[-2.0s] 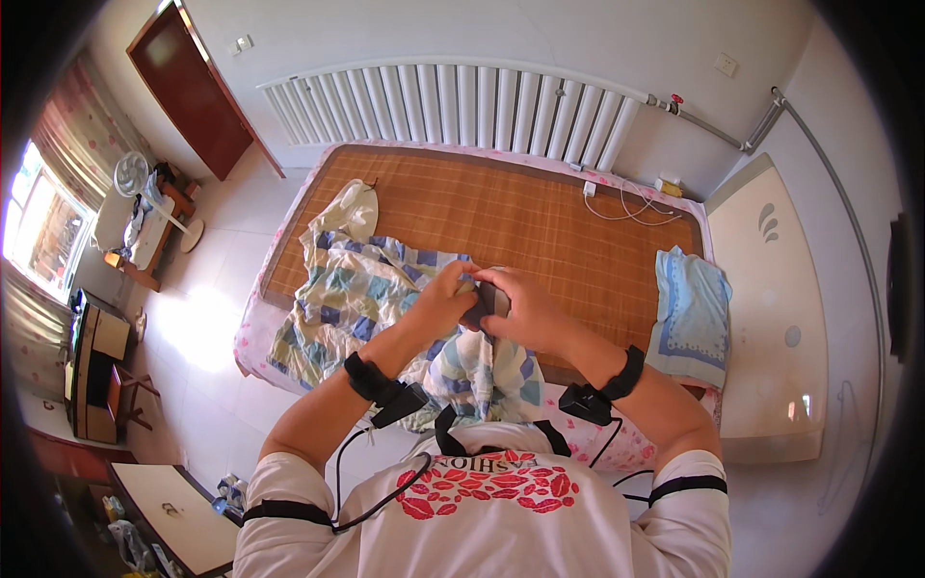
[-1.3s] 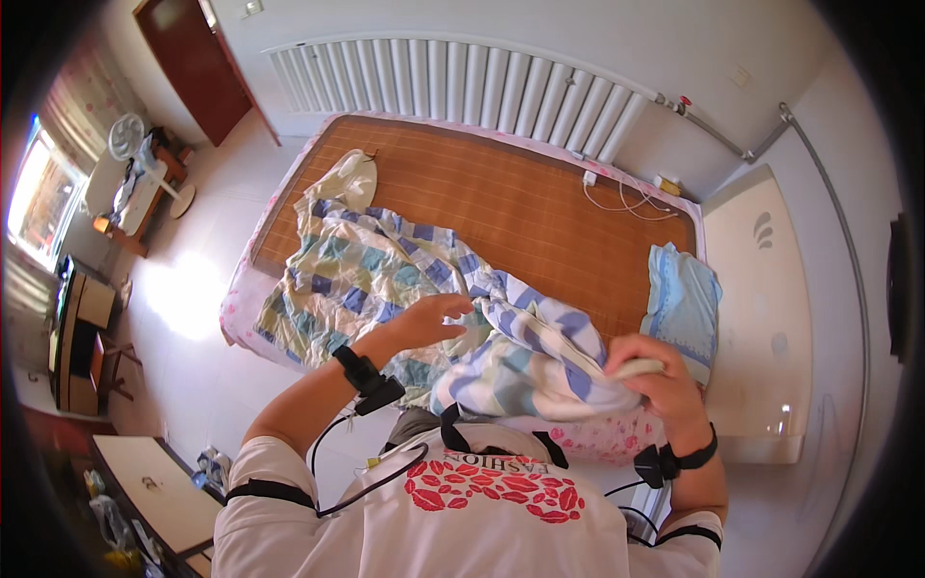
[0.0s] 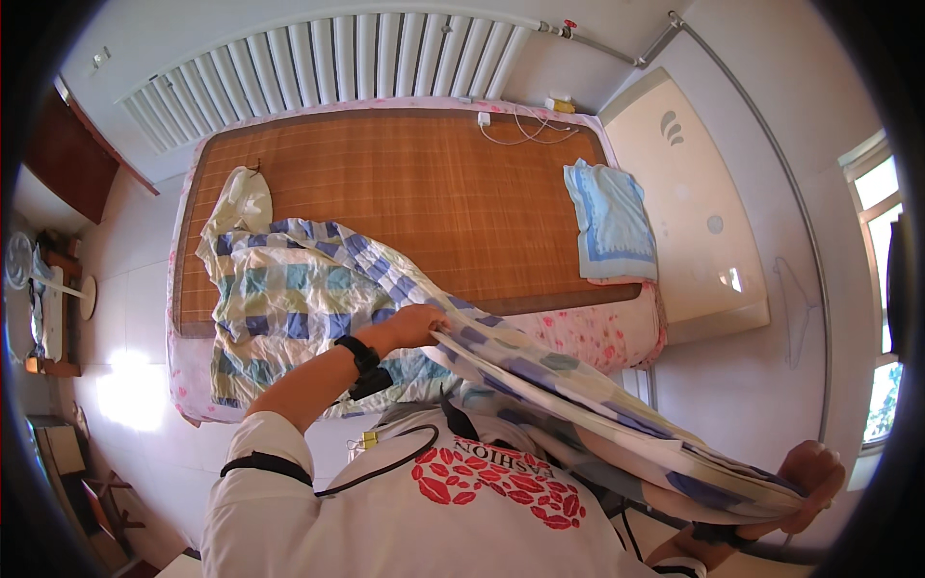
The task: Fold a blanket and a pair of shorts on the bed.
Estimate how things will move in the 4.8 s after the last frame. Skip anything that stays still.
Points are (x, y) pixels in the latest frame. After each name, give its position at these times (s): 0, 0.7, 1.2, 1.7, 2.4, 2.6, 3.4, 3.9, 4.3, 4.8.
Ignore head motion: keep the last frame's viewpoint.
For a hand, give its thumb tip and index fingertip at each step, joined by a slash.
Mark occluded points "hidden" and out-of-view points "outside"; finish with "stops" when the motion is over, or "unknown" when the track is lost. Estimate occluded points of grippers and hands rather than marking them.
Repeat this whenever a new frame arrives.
blue and green checkered blanket: (397, 296) (444, 303) (291, 346) (404, 353) (390, 276) (402, 132) (425, 330) (455, 358) (506, 353) (471, 359)
left hand: (438, 342)/(447, 328) (430, 235)/(425, 221) (441, 322)/(435, 297) (365, 304)/(355, 286) (181, 174)/(180, 163) (74, 136)/(62, 120) (356, 382)/(356, 379) (327, 367)/(323, 362) (324, 292)/(315, 280) (458, 307)/(467, 286)
right hand: (795, 539)/(800, 497) (771, 250)/(768, 240) (508, 319)/(501, 298) (752, 322)/(765, 295) (795, 203)/(792, 191) (818, 196)/(811, 187) (789, 236)/(806, 229) (846, 257)/(847, 243) (733, 198)/(733, 174) (468, 328)/(461, 291)

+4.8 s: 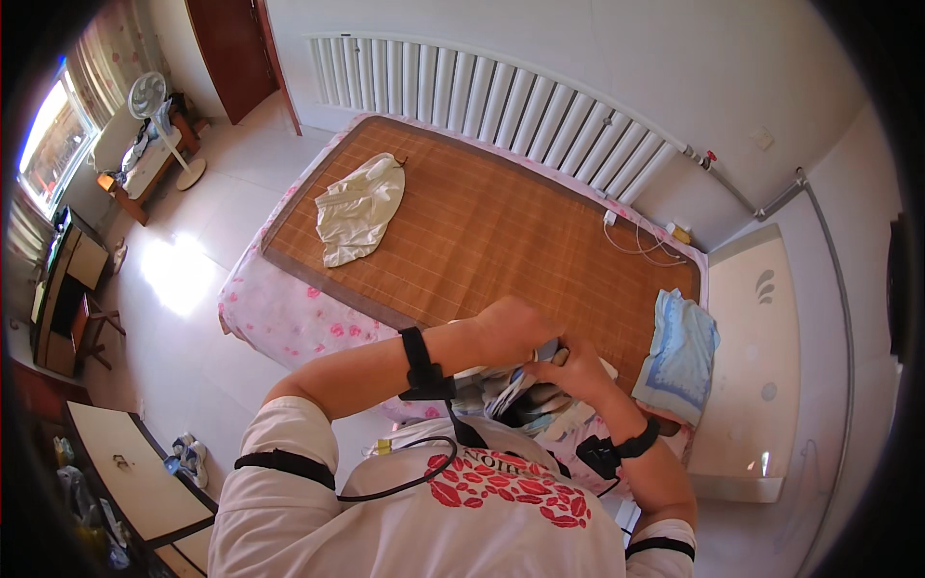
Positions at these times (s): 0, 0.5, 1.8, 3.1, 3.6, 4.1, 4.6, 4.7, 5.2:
blue and green checkered blanket: (520, 397) (514, 362) (534, 368) (520, 368) (526, 377) (535, 373) (539, 379) stops
left hand: (531, 351)/(547, 337) (450, 302)/(456, 287) (472, 371)/(482, 316) (525, 334)/(524, 320) (533, 331)/(539, 320) (528, 342)/(537, 320) (538, 353)/(554, 332) (538, 352)/(551, 331) (528, 343)/(538, 325)
right hand: (533, 369)/(539, 341) (581, 356)/(574, 347) (613, 382)/(604, 368) (563, 336)/(554, 330) (546, 342)/(538, 336) (589, 315)/(585, 317) (570, 339)/(568, 328) (571, 343)/(572, 326) (571, 330)/(573, 326)

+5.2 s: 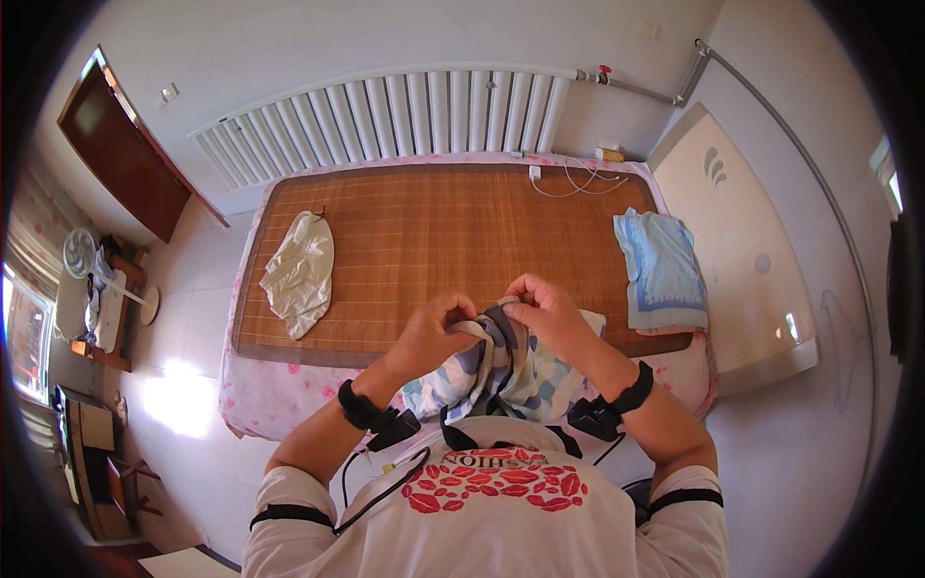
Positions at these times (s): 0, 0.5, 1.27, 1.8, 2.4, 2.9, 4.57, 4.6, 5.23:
blue and green checkered blanket: (499, 368) (507, 372) (495, 241) (412, 237) (355, 277) (348, 298) (493, 371) (494, 373) (403, 402)
left hand: (473, 340)/(473, 319) (477, 341)/(479, 324) (478, 80)/(476, 49) (298, 13)/outside (149, 40)/(187, 15) (105, 42)/(137, 19) (311, 426)/(303, 410) (320, 440)/(312, 425) (399, 546)/(389, 539)
right hand: (508, 310)/(509, 305) (496, 308)/(495, 303) (509, 326)/(500, 320) (461, 370)/(447, 364) (487, 418)/(488, 415) (488, 382)/(493, 362) (706, 317)/(701, 311) (699, 311)/(694, 305) (386, 330)/(373, 333)

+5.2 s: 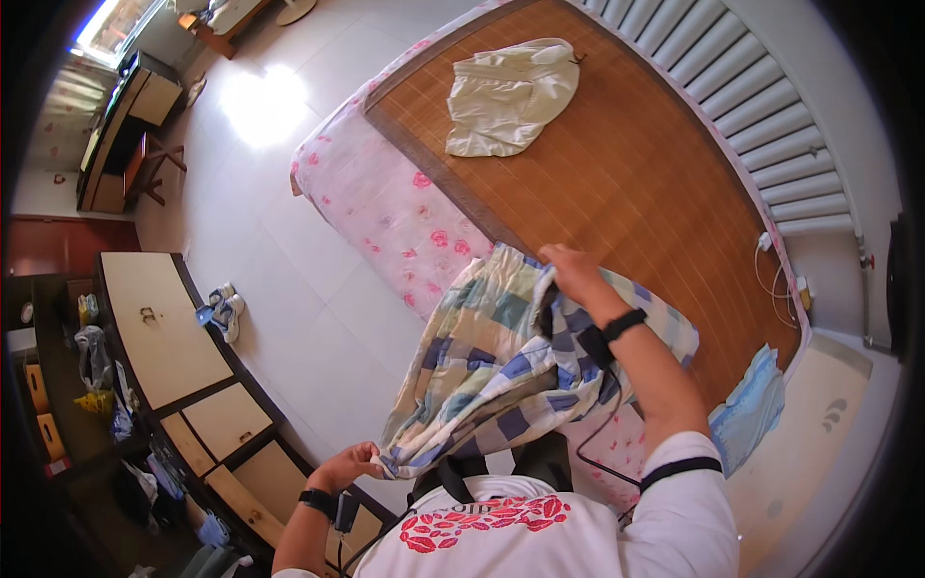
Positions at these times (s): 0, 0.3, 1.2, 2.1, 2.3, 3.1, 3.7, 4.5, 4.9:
blue and green checkered blanket: (513, 361) (500, 358) (639, 227) (605, 328) (599, 336) (581, 337) (566, 329) (554, 315) (554, 322)
left hand: (382, 471)/(378, 458) (388, 471)/(383, 460) (203, 198)/(196, 168) (428, 349)/(426, 341) (417, 362)/(415, 354) (423, 402)/(420, 393) (419, 411)/(418, 401) stops
right hand: (560, 266)/(545, 255) (509, 261)/(493, 246) (862, 284)/(865, 269) (664, 463)/(667, 457) (647, 475)/(651, 470) (609, 446)/(624, 443) (600, 443)/(608, 441) (558, 214)/(551, 203) (564, 299)/(560, 292)

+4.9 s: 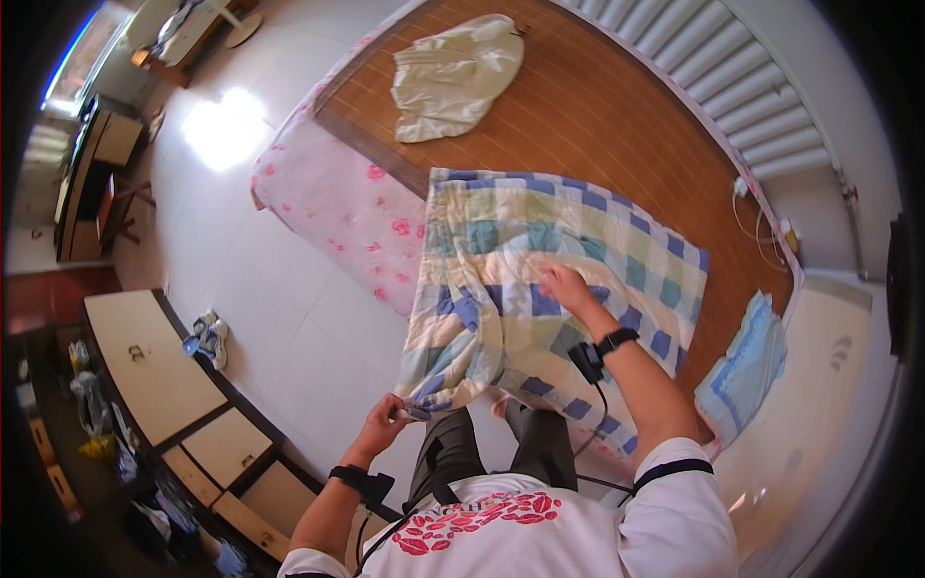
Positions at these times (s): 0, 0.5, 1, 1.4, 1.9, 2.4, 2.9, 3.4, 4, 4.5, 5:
blue and green checkered blanket: (538, 303) (571, 312) (592, 318) (613, 318) (761, 331) (636, 341) (602, 352) (596, 328) (572, 307) (529, 287) (521, 279)
left hand: (408, 419)/(404, 411) (383, 376)/(373, 360) (399, 354)/(396, 336) (404, 310)/(407, 296) outside (393, 322)/(395, 314) (434, 280)/(432, 279) (454, 266)/(437, 248) (441, 290)/(424, 284) (465, 250)/(439, 243) (477, 278)/(463, 280)
right hand: (544, 278)/(540, 271) (617, 444)/(624, 440) (599, 431)/(599, 431) (654, 426)/(660, 420) (839, 464)/(851, 458) (684, 505)/(693, 496) (677, 475)/(693, 466) (643, 442)/(636, 443) (680, 381)/(677, 376) (582, 349)/(601, 326) (591, 335)/(587, 330)

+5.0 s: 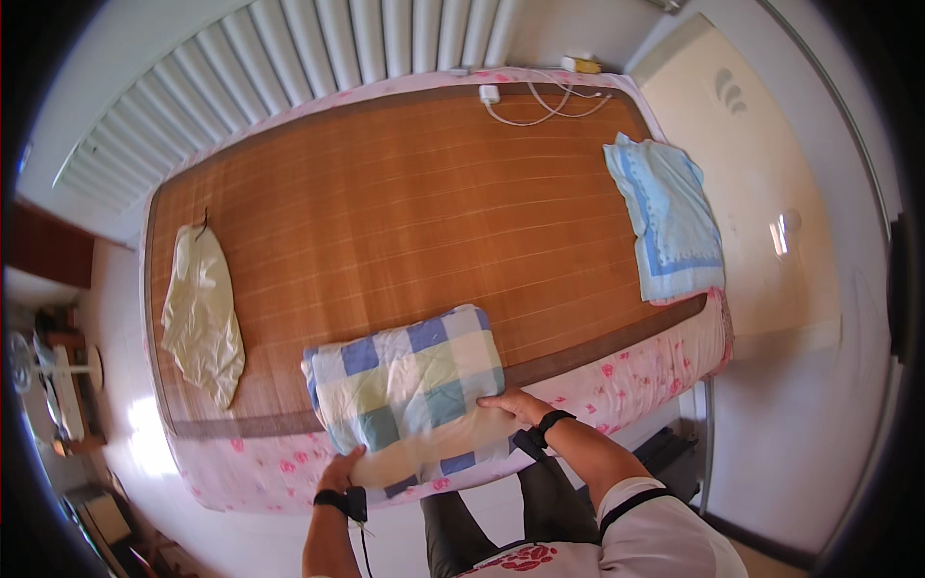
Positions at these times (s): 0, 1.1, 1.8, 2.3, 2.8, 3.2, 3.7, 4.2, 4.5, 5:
blue and green checkered blanket: (408, 393) (679, 221) stops
cream shorts: (202, 314) (202, 314) (202, 314) (202, 314) (202, 314) (202, 314) (211, 342) (214, 361) (237, 401) (181, 533)
left hand: (358, 453)/(358, 456) (526, 381)/(513, 364) outside outside outside outside outside (261, 575)/(266, 572) (243, 571)/(240, 566) (221, 543)/(190, 517)
right hand: (477, 403)/(478, 393) (714, 313)/(711, 316) (486, 383)/(483, 382) (306, 441)/(308, 436) (256, 394)/(253, 379) (219, 394)/(209, 374) (246, 404)/(250, 403) (229, 426)/(217, 410) (262, 444)/(261, 439) (143, 558)/(143, 560)

